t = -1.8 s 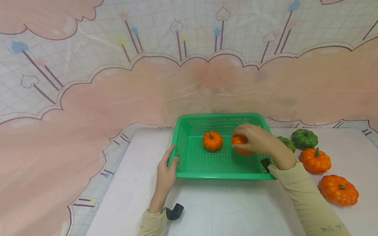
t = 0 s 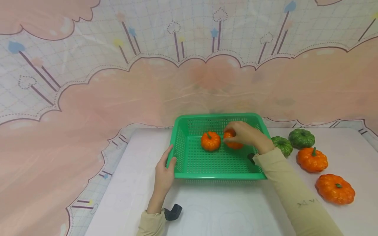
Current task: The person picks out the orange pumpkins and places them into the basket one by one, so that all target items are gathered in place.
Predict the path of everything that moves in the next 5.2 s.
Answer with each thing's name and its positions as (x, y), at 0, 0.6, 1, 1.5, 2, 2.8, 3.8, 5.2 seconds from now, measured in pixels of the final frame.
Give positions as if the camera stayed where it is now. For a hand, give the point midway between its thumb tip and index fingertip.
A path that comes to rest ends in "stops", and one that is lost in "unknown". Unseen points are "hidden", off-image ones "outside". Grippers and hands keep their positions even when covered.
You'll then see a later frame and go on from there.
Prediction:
right hand: (220, 138) (219, 137) (219, 138) (218, 139) (218, 139) (219, 138) (230, 137) (246, 137)

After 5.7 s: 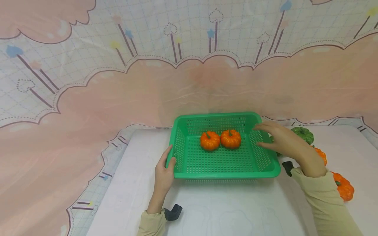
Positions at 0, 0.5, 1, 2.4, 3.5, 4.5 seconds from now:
orange pumpkin with long stem: (320, 156) (320, 156) (320, 156) (320, 156) (312, 159) (310, 158)
right hand: (251, 138) (259, 140) (267, 142) (289, 148) (297, 152) (299, 156)

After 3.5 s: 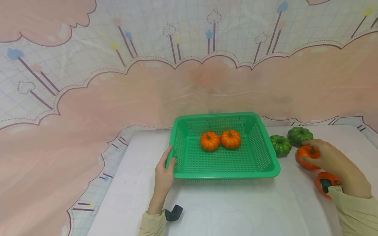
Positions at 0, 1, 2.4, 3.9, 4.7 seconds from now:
orange pumpkin with long stem: (309, 157) (308, 156) (305, 152) (286, 143) (275, 142)
right hand: (297, 152) (299, 155) (294, 149) (278, 141) (270, 139)

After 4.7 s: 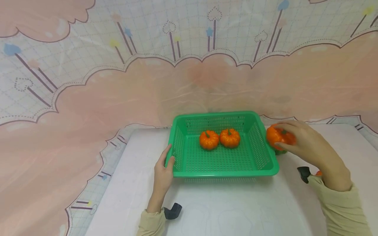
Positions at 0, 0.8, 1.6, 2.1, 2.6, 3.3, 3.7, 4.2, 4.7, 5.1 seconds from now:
orange pumpkin with long stem: (281, 137) (270, 136) (255, 138) (245, 143) (239, 145) (234, 145) (231, 145) (227, 145) (223, 145) (221, 147)
right hand: (270, 138) (259, 138) (244, 140) (235, 143) (230, 146) (225, 147) (222, 146) (218, 146) (214, 147) (211, 148)

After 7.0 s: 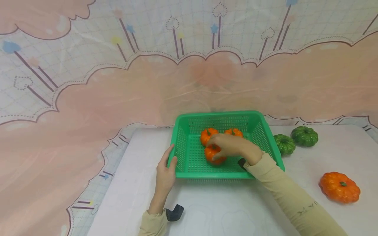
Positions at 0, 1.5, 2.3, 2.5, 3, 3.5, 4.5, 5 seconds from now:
right hand: (206, 154) (206, 154) (214, 152) (217, 152) (227, 150) (232, 149) (251, 151) (262, 152)

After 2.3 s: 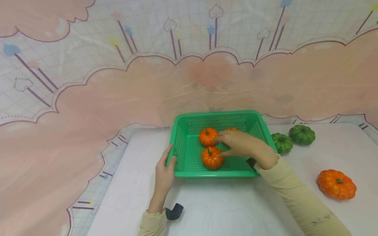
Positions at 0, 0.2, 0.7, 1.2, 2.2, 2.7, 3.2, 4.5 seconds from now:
right hand: (212, 151) (216, 151) (225, 149) (231, 148) (248, 149) (260, 151) (274, 154) (310, 170)

